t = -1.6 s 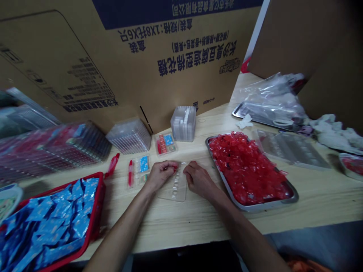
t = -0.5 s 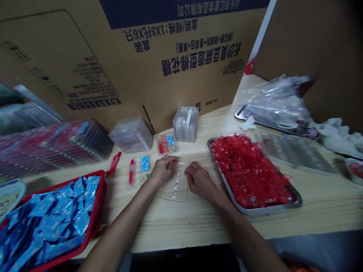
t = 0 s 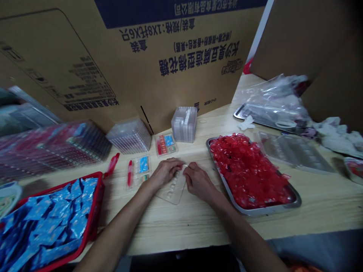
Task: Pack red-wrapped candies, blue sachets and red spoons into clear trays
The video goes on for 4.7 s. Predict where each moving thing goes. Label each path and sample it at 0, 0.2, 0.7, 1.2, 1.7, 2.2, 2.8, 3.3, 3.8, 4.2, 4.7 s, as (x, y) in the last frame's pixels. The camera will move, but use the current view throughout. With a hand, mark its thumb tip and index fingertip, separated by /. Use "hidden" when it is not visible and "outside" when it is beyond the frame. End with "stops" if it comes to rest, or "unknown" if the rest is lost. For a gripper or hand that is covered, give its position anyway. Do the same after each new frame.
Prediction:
red-wrapped candy: hidden (192, 173) (197, 166) (184, 168) (170, 171) (174, 175) (177, 175) (176, 171) hidden hidden hidden
red-wrapped candy: hidden hidden hidden hidden hidden hidden hidden hidden (190, 170) (179, 169) (180, 169)
left hand: (180, 167)/(185, 168) (179, 168)/(183, 168) (193, 172)/(197, 172) (180, 158)/(181, 158) (170, 171)/(169, 168) (177, 178)/(173, 166) (177, 176)/(176, 173) (176, 174)/(179, 173) (179, 173)/(183, 170) (183, 166)/(186, 162) (184, 169)/(181, 165)
right hand: (188, 176)/(183, 177) (196, 167)/(190, 166) (202, 162)/(198, 157) (199, 172)/(193, 170) (198, 174)/(196, 173) (179, 174)/(176, 170) (181, 174)/(179, 176) (188, 172)/(183, 165) (191, 158)/(185, 161) (188, 165)/(181, 157) (184, 169)/(182, 167)

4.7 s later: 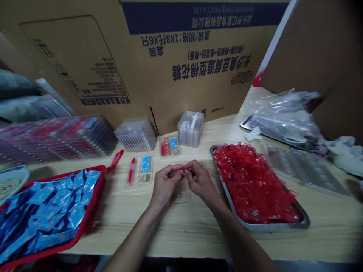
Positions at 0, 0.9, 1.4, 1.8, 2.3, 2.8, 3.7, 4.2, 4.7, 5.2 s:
clear slotted candy tray: (180, 190) (180, 190) (180, 190) (180, 190) (180, 190) (180, 190) (180, 190) (180, 190) (178, 182) (179, 181)
red-wrapped candy: (184, 172) (179, 180) (180, 177) (179, 179) (173, 181) (178, 181) (178, 179) (176, 179) (180, 178) (182, 178)
red-wrapped candy: hidden hidden hidden hidden (207, 181) (207, 181) (189, 178) hidden hidden hidden
red-wrapped candy: (201, 168) (201, 168) (201, 168) (201, 168) (201, 168) (201, 168) (201, 168) (201, 168) (197, 171) (192, 174)
left hand: (187, 172)/(185, 168) (179, 177)/(180, 174) (182, 181)/(183, 171) (178, 177)/(182, 172) (174, 182)/(176, 177) (179, 182)/(181, 178) (178, 179)/(185, 179) (180, 178)/(179, 174) (180, 188)/(186, 186) (184, 187)/(189, 186)
right hand: (188, 172)/(186, 170) (179, 179)/(181, 182) (182, 176)/(183, 180) (180, 180)/(179, 179) (178, 185)/(175, 181) (183, 181)/(179, 179) (193, 179)/(185, 176) (192, 181)/(181, 165) (204, 178)/(197, 173) (195, 182)/(191, 175)

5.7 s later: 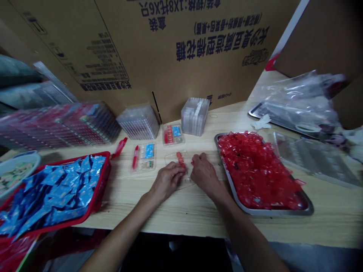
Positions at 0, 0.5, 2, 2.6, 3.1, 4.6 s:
clear slotted candy tray: (179, 169) (179, 172) (177, 170) (180, 170) (182, 170) (169, 163)
red-wrapped candy: (193, 162) (193, 163) (202, 149) (196, 155) (195, 158) (182, 163)
left hand: (182, 173)/(187, 173) (184, 172)/(187, 171) (180, 170)/(181, 164) (186, 171)/(192, 170) (192, 173)/(197, 174) (184, 161)/(179, 159)
right hand: (197, 169)/(193, 163) (197, 170)/(193, 163) (185, 167)/(182, 168) (200, 161)/(195, 156) (198, 160)/(195, 157) (182, 166)/(186, 165)

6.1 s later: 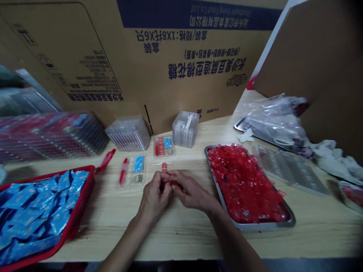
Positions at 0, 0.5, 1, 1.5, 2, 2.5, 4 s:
clear slotted candy tray: (163, 168) (163, 168) (163, 168) (163, 168) (163, 168) (161, 180) (130, 172)
red-wrapped candy: (172, 182) (162, 187) (152, 192) (141, 198) (150, 184) hidden hidden
left hand: (172, 183)/(171, 180) (153, 226)/(161, 231) (110, 218)/(109, 231) (146, 201)/(149, 195) (152, 183)/(155, 180) (164, 196)/(169, 200) (115, 179)/(114, 176)
right hand: (173, 189)/(166, 180) (162, 238)/(159, 237) (236, 187)/(224, 184) (239, 162)/(230, 149) (233, 160)/(230, 150) (226, 173)/(222, 165) (141, 170)/(139, 158)

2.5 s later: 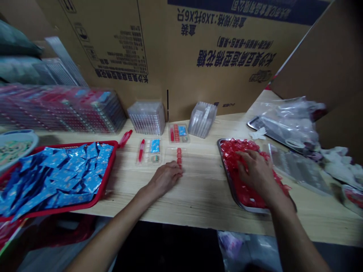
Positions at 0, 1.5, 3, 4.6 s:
clear slotted candy tray: (176, 161) (147, 151) (172, 136) (171, 126)
clear tray with spoon and blue sachet: (150, 151) (147, 152) (172, 137) (171, 128)
left hand: (179, 175)/(183, 178) (136, 155)/(133, 153) (174, 146)/(163, 138) (211, 119)/(200, 108)
right hand: (239, 161)/(235, 154) (157, 150)/(155, 140) (197, 133)/(195, 130) (208, 132)/(206, 129)

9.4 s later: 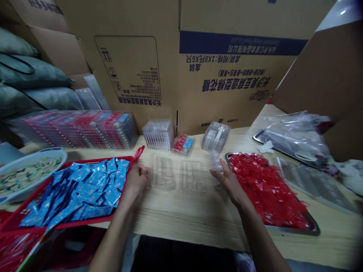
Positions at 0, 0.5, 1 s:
empty clear tray: (164, 173) (168, 179) (159, 188)
left hand: (145, 169)/(147, 168) (186, 203)/(188, 189) (141, 193)/(149, 177)

